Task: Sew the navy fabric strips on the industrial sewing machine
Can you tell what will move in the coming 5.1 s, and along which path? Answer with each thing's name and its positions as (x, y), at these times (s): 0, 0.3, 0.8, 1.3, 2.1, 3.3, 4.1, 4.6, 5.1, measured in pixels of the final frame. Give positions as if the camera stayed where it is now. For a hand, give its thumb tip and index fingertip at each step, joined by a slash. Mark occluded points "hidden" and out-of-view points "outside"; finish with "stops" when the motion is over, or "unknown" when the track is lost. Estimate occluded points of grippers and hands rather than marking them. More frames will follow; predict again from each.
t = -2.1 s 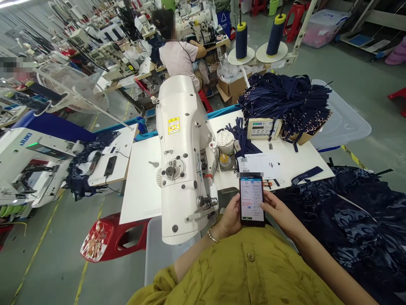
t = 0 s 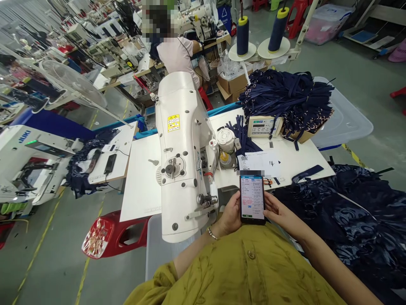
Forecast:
right hand: (263, 209)/(257, 190) (262, 209)/(256, 189) (260, 213)/(256, 190) (263, 208)/(256, 191) (261, 202)/(255, 191) (264, 213)/(258, 193) (263, 212)/(257, 192) (269, 210)/(266, 198) (259, 229)/(249, 228)

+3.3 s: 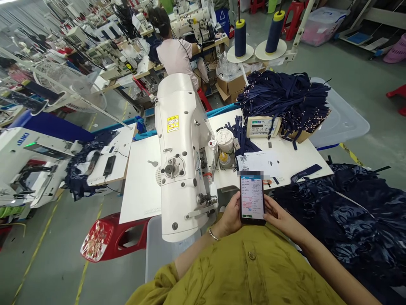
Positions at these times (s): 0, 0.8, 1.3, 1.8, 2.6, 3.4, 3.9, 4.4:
right hand: (263, 212)/(257, 192) (262, 211)/(256, 192) (268, 209)/(265, 197) (259, 229)/(248, 227) (280, 200)/(273, 195) (270, 201)/(265, 193) (269, 203)/(265, 190) (260, 205)/(255, 196)

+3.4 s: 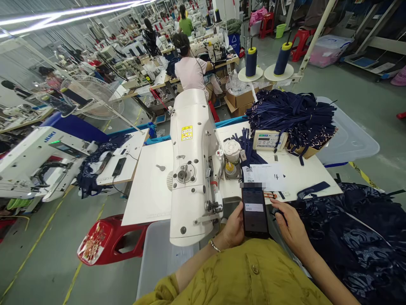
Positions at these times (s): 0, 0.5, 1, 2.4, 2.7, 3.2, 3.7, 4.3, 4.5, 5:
black smartphone: (254, 210) (254, 211) (254, 210) (252, 209) (252, 208) (253, 208) (254, 208) (256, 207) (261, 205) (304, 188)
left hand: (243, 202)/(257, 204) (243, 202)/(257, 203) (242, 201)/(257, 201) (239, 200)/(253, 201) (239, 199)/(254, 201) (241, 199)/(257, 201) (242, 199)/(258, 201) (245, 198)/(261, 201) (251, 197)/(265, 200) (250, 183)/(248, 182)
right hand: (277, 215)/(271, 206) (275, 216)/(272, 203) (266, 219)/(261, 208) (271, 215)/(265, 204) (267, 218)/(262, 205) (270, 218)/(264, 206) (270, 218)/(264, 206) (271, 216)/(264, 204) (273, 214)/(269, 200) (311, 194)/(312, 189)

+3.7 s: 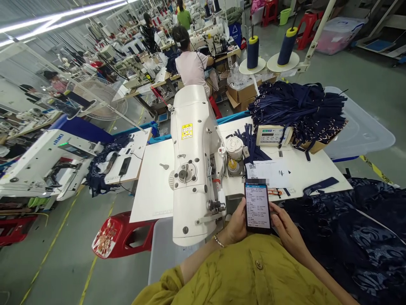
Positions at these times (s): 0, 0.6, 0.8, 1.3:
black smartphone: (258, 206) (260, 205) (265, 203) (311, 185)
left hand: (245, 197)/(262, 199) (248, 196)/(265, 199) (255, 195)/(269, 197) (254, 180)/(252, 179)
right hand: (274, 216)/(268, 204) (275, 214)/(268, 202) (278, 212)/(274, 198) (318, 191)/(319, 185)

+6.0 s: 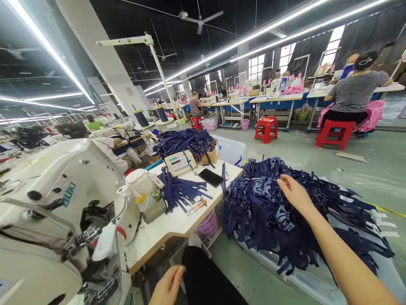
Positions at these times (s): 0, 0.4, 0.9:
large tied bundle of navy garment pieces: (285, 212) (282, 210) (294, 221)
right hand: (279, 180)/(279, 177) (257, 178)/(264, 180) (303, 197)/(307, 198)

